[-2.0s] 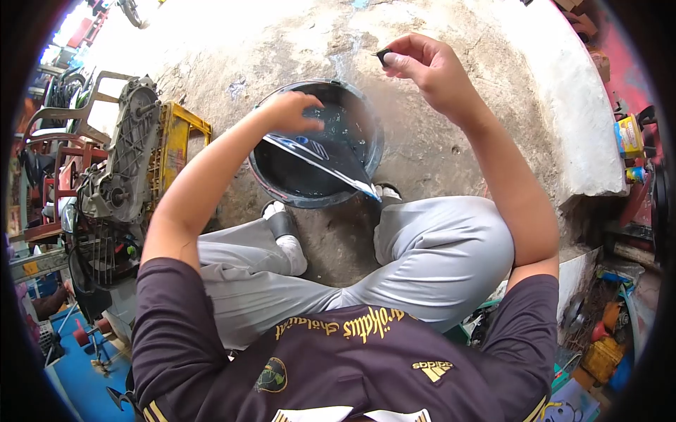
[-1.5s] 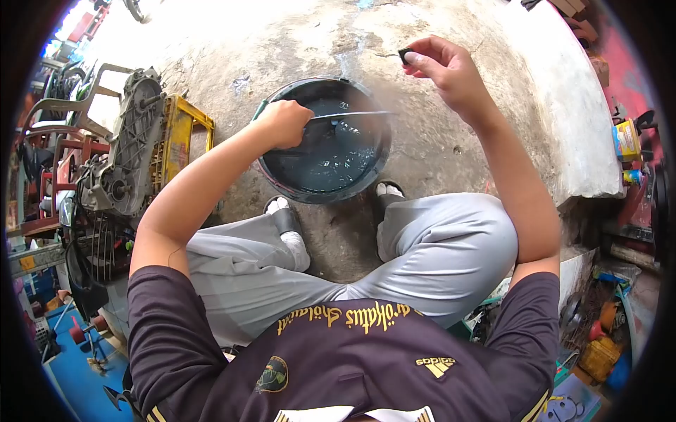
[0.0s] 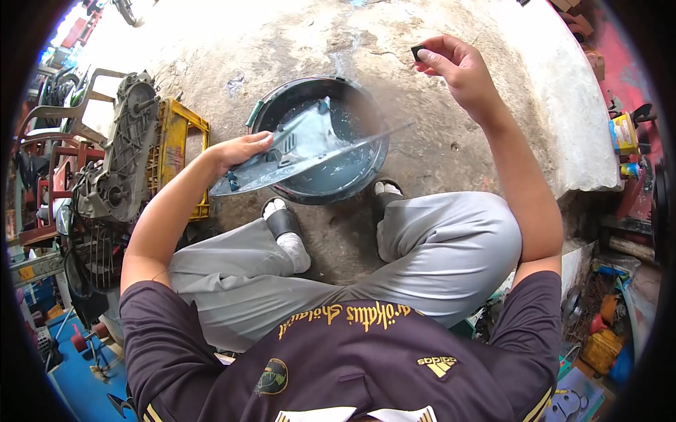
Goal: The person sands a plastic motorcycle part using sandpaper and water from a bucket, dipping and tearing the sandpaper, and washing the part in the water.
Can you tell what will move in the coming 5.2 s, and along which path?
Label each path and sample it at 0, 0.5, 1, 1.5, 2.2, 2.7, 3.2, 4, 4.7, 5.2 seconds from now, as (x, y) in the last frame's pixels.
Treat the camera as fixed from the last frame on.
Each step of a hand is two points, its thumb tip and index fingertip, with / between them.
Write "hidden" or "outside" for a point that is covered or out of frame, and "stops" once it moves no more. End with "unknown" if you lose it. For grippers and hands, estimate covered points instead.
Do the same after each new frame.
black plastic motorcycle fairing panel: (301, 153) (322, 159) (322, 145) (330, 142) (346, 127) (334, 127) (299, 112) (286, 77) (324, 137) (331, 162)
small dark sandpaper piece: (417, 52) (413, 49) (414, 51) (395, 53) (398, 58) (421, 45) (415, 53) (442, 79) (363, 133) (362, 141)
left hand: (272, 137)/(279, 139) (301, 145)/(299, 139) (309, 134)/(296, 125) (326, 115)/(324, 117) (299, 89)/(295, 103) (287, 125)/(291, 107) (263, 97)/(261, 94) (211, 84)/(224, 85) (278, 158)/(283, 158) (288, 185)/(286, 185)
right hand: (420, 52)/(415, 51) (415, 50)/(410, 49) (417, 53)/(410, 50) (397, 55)/(393, 54) (400, 59)/(395, 59) (424, 48)/(419, 46) (417, 54)/(413, 53) (444, 81)/(442, 75) (362, 136)/(363, 132) (364, 144)/(365, 141)

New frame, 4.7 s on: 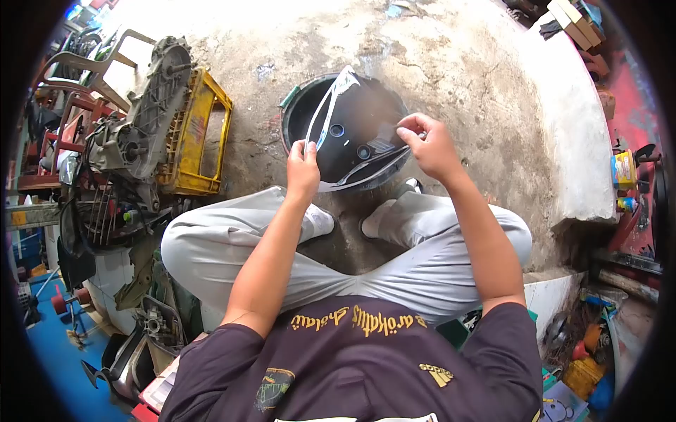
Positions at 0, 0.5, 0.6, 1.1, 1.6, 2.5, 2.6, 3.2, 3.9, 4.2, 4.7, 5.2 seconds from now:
black plastic motorcycle fairing panel: (357, 129) (360, 153) (359, 153) (341, 132) (335, 128) (326, 130) (328, 130) (329, 128) stops
left hand: (311, 140)/(314, 142) (316, 167)/(313, 168) (316, 169)/(313, 170) (292, 150)/(291, 151) (328, 151)/(306, 127) (342, 165)/(322, 133) (342, 165)/(322, 133) unknown
right hand: (399, 131)/(399, 128) (395, 140)/(395, 138) (398, 144)/(400, 143) (397, 138)/(399, 135) (378, 126)/(379, 124) (341, 112)/(340, 110) (342, 114)/(342, 111) (337, 96)/(337, 93) (338, 91)/(338, 87) (344, 96)/(344, 93) (338, 101)/(338, 97) (324, 96)/(326, 94)

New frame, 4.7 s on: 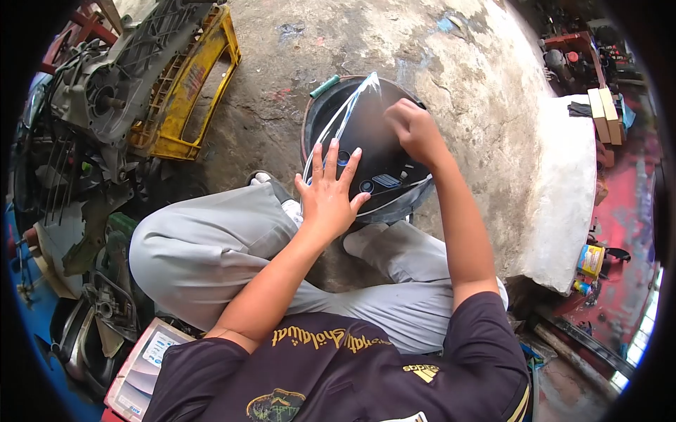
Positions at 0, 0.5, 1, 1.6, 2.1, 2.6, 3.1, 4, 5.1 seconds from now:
right hand: (387, 121)/(388, 116) (370, 104)/(372, 102) (370, 107)/(373, 106) (366, 87)/(370, 84) (375, 112)/(378, 107) (359, 150)/(362, 148) (355, 109)/(359, 104) (347, 149)/(352, 148) (358, 158)/(358, 158)

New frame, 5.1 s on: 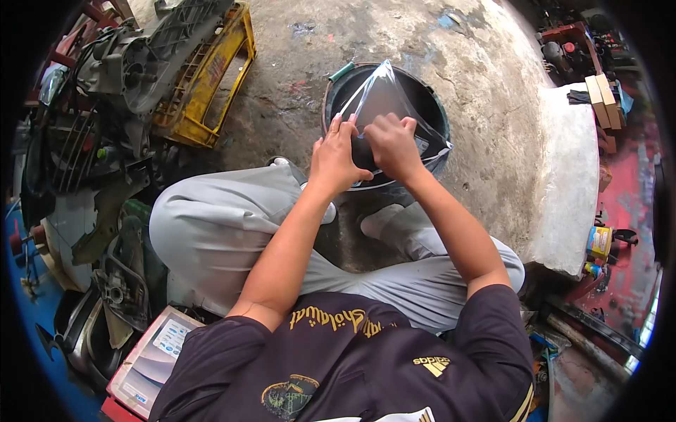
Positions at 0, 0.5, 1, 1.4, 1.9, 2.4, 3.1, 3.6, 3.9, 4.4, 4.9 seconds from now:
left hand: (368, 176)/(352, 122) (369, 175)/(357, 127) (377, 173)/(361, 121) (382, 169)/(361, 119) stops
right hand: (376, 131)/(375, 132) (401, 128)/(402, 127) (411, 156)/(413, 154) (422, 155)/(426, 155) (422, 160)/(424, 159) (429, 163)/(430, 164) (434, 157)/(434, 160) (425, 161)/(426, 162) (438, 155)/(439, 156) (416, 164)/(418, 165) (425, 160)/(426, 161)

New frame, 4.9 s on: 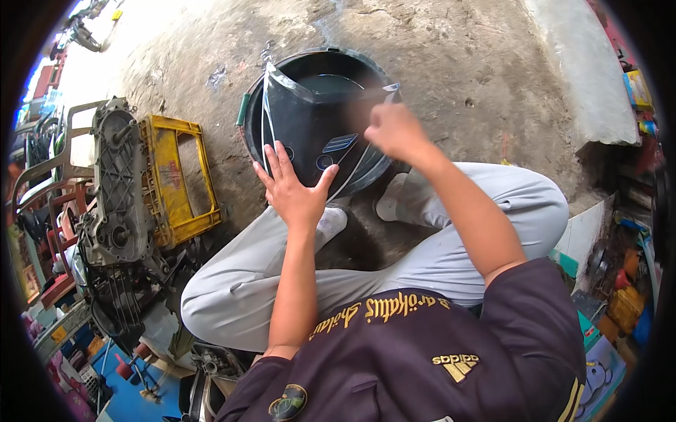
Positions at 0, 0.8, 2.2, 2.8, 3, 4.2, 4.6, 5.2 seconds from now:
right hand: (373, 128)/(377, 127) (366, 135)/(372, 132) (372, 132)/(374, 128) (367, 135)/(376, 133) (374, 122)/(383, 124) (369, 129)/(378, 127) (380, 114)/(388, 114) (363, 139)/(372, 138)

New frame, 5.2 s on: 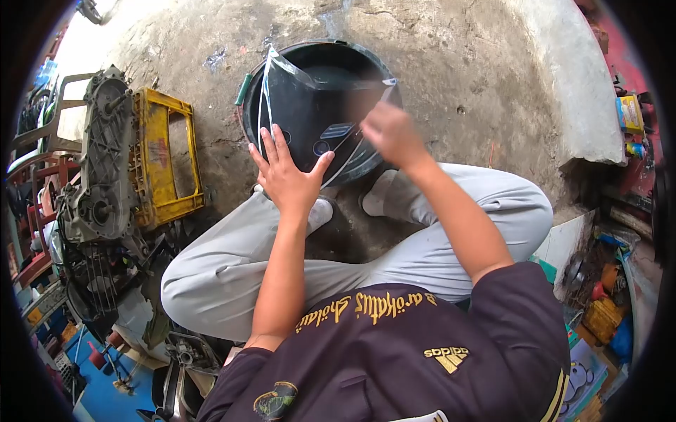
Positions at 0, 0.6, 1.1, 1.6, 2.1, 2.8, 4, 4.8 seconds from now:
black plastic motorcycle fairing panel: (313, 118) (312, 117) (316, 116) (319, 116) (317, 115) (326, 117) (331, 108) (334, 105)
right hand: (363, 130)/(371, 130) (355, 139)/(363, 138) (376, 105)/(379, 102) (373, 106)/(379, 104) (382, 96)/(388, 96) (398, 85)/(403, 89) (382, 101)/(385, 96) (376, 127)/(384, 126)

